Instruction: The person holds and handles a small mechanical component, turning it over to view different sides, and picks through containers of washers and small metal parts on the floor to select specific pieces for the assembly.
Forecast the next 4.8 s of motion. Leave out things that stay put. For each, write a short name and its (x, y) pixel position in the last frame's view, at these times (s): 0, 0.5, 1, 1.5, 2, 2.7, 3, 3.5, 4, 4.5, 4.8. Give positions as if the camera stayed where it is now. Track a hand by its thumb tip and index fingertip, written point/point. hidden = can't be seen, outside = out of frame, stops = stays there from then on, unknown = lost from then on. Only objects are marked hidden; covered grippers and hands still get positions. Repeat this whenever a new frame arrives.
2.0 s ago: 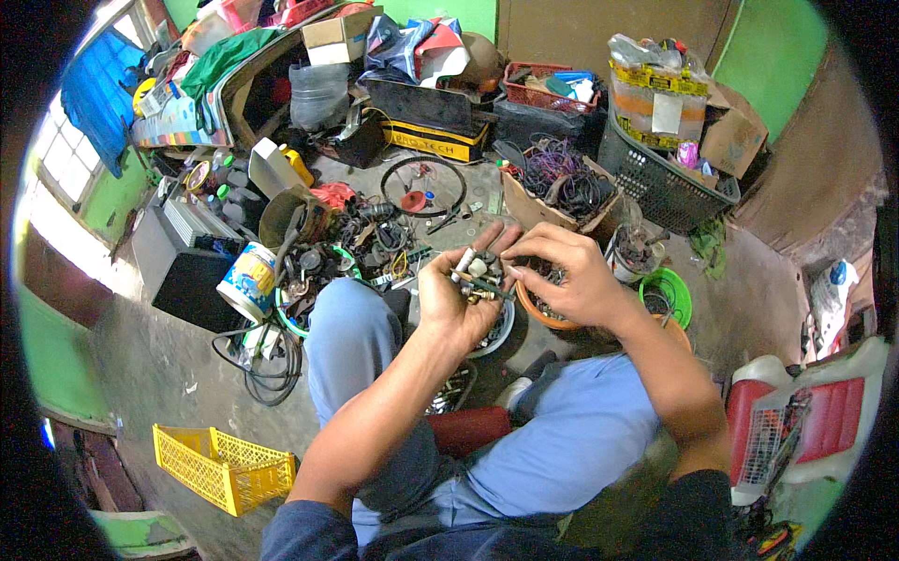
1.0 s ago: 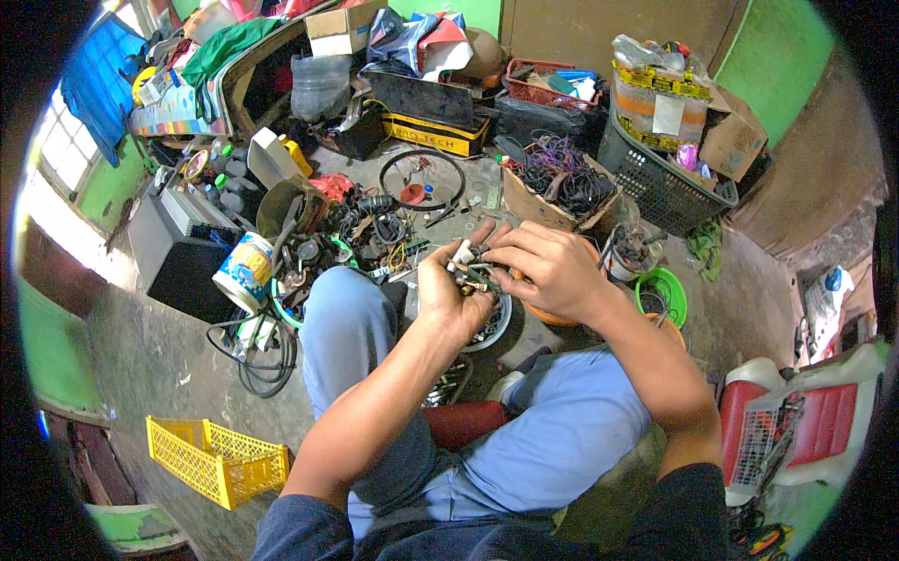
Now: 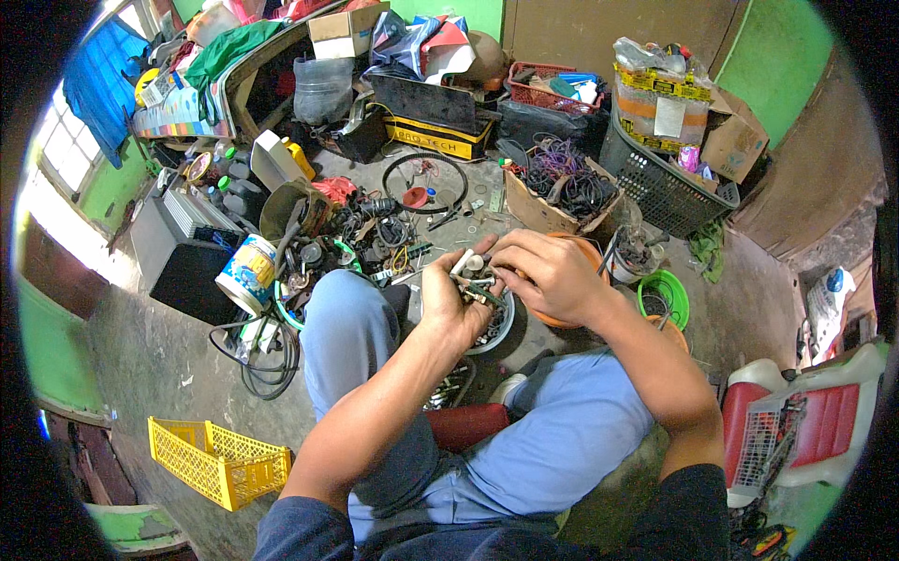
handful of small metal parts and bolts: (475, 280) (475, 280) (476, 281) (476, 280) (477, 281) (500, 280) (539, 277) (591, 307) (578, 295) (505, 272) (486, 272)
small white cylindrical part: (462, 261) (461, 261) (464, 261) (464, 262) (466, 262) (489, 258) (531, 257) hidden hidden hidden hidden
short grey metal bushing: hidden hidden hidden hidden hidden (597, 202) (663, 208) (664, 323) hidden hidden hidden
left hand: (460, 252)/(489, 236) (460, 249)/(487, 239) (460, 251)/(491, 239) (460, 251)/(490, 239) (462, 251)/(494, 238) (493, 247)/(520, 233) (535, 247)/(558, 235) (594, 282)/(607, 278) (576, 269)/(598, 265) (493, 245)/(519, 236) (477, 241)/(500, 234)
right hand: (505, 279)/(503, 263) (503, 281)/(499, 263) (506, 279)/(504, 264) (511, 269)/(501, 254) (509, 268)/(502, 250) (604, 189)/(594, 199) (658, 207)/(661, 202) (658, 328)/(663, 320) (647, 286)/(650, 282) (542, 291)/(546, 271) (524, 287)/(517, 268)

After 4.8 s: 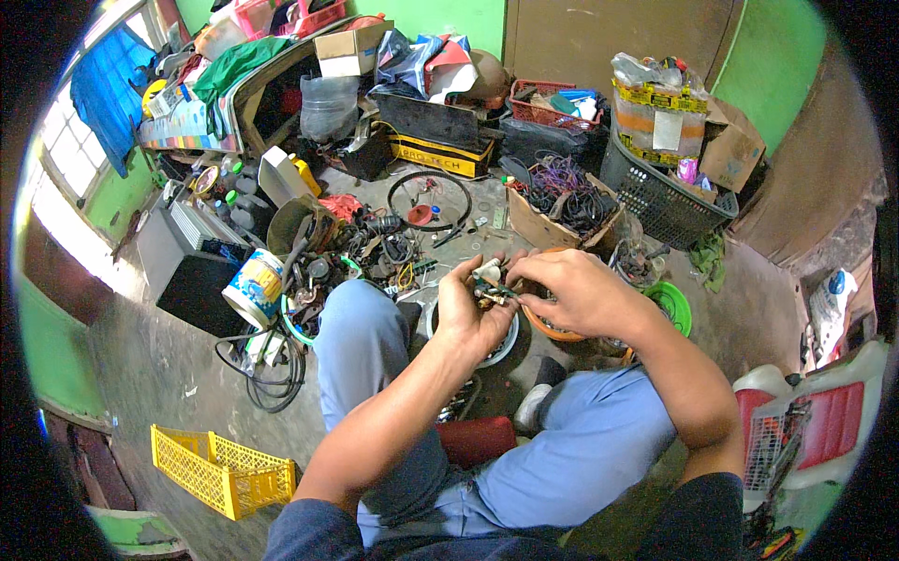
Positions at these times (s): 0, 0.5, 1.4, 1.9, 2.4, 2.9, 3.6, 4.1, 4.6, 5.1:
left hand: (481, 256)/(503, 249) (476, 259)/(501, 252) (492, 259)/(518, 249) (488, 263)/(519, 250) (491, 260)/(517, 251) (490, 263)/(514, 256) (489, 262)/(512, 254) (486, 261)/(507, 255) (487, 261)/(516, 250) (504, 266)/(527, 259)
right hand: (527, 299)/(520, 281) (515, 306)/(510, 280) (557, 265)/(553, 251) (545, 276)/(541, 259) (531, 306)/(529, 289) (533, 306)/(530, 286) (532, 309)/(524, 288) (530, 302)/(530, 277) (552, 273)/(552, 249) (598, 254)/(602, 245)

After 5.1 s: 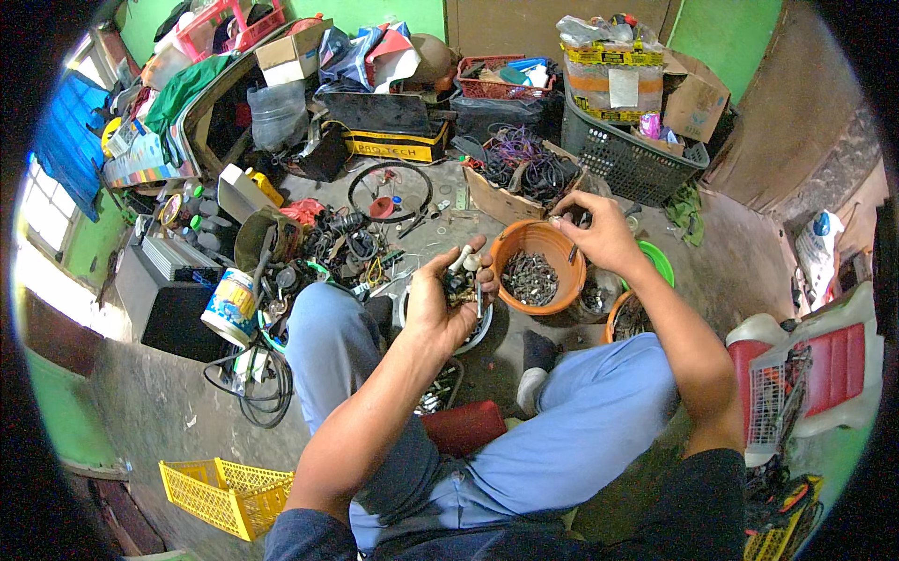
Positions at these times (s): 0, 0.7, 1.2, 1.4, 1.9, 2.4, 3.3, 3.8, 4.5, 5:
left hand: (457, 248)/(481, 238) (468, 252)/(494, 251) (476, 256)/(491, 257) (474, 257)/(489, 260) (467, 255)/(488, 260) (463, 256)/(484, 260) (459, 255)/(479, 254) stops
right hand: (557, 223)/(561, 213) (523, 249)/(524, 239) (507, 271)/(506, 260) (503, 282)/(499, 269) (499, 290)/(490, 276) (492, 289)/(493, 272) (497, 272)/(496, 260) (500, 267)/(495, 254) (497, 278)/(496, 263) (507, 252)/(506, 241)

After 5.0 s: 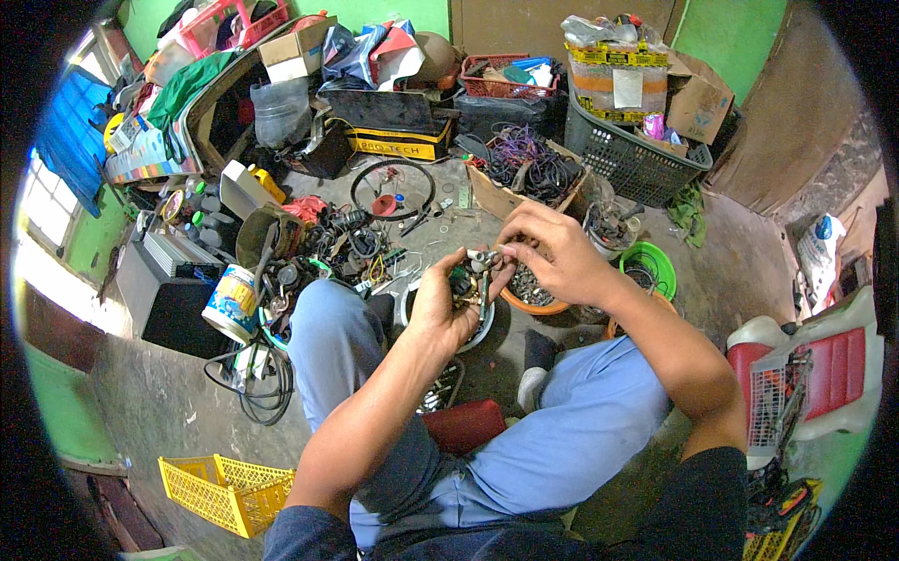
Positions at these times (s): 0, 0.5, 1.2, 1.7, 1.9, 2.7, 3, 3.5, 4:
handful of small metal parts and bolts: (471, 280) (475, 280) (476, 285) (434, 333) (436, 339) (442, 325) (444, 324) (446, 329) (496, 339)
small white cylindrical part: hidden hidden (479, 247) (478, 280) (469, 293) hidden hidden hidden hidden
left hand: (463, 249)/(484, 247) (472, 247)/(487, 255) (473, 244)/(485, 254) (418, 313)/(428, 308) (417, 320)/(427, 310) (423, 302)/(437, 292) (427, 301)/(442, 293) (432, 302)/(448, 286) (490, 309)/(500, 303)
right hand: (511, 251)/(510, 240) (544, 216)/(549, 209) (499, 259)/(502, 244) (491, 281)/(492, 268) (475, 287)/(473, 269) (455, 309)/(436, 294) (451, 302)/(441, 289) (472, 279)/(468, 267) (570, 245)/(574, 243)

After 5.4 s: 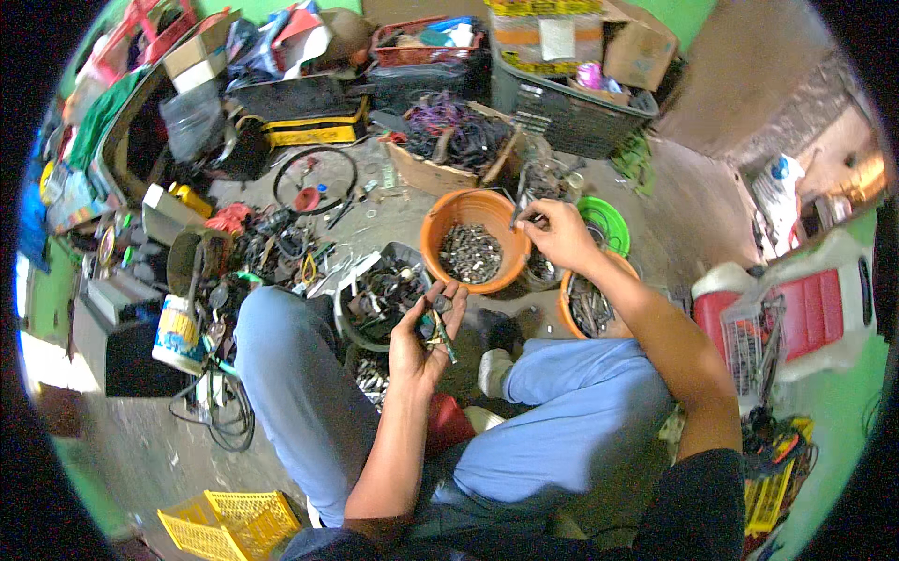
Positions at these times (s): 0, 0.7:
handful of small metal parts and bolts: (434, 330) (373, 322)
left hand: (421, 299)/(442, 283) (345, 303)/(364, 285)
right hand: (519, 226)/(525, 219) (373, 296)/(357, 291)

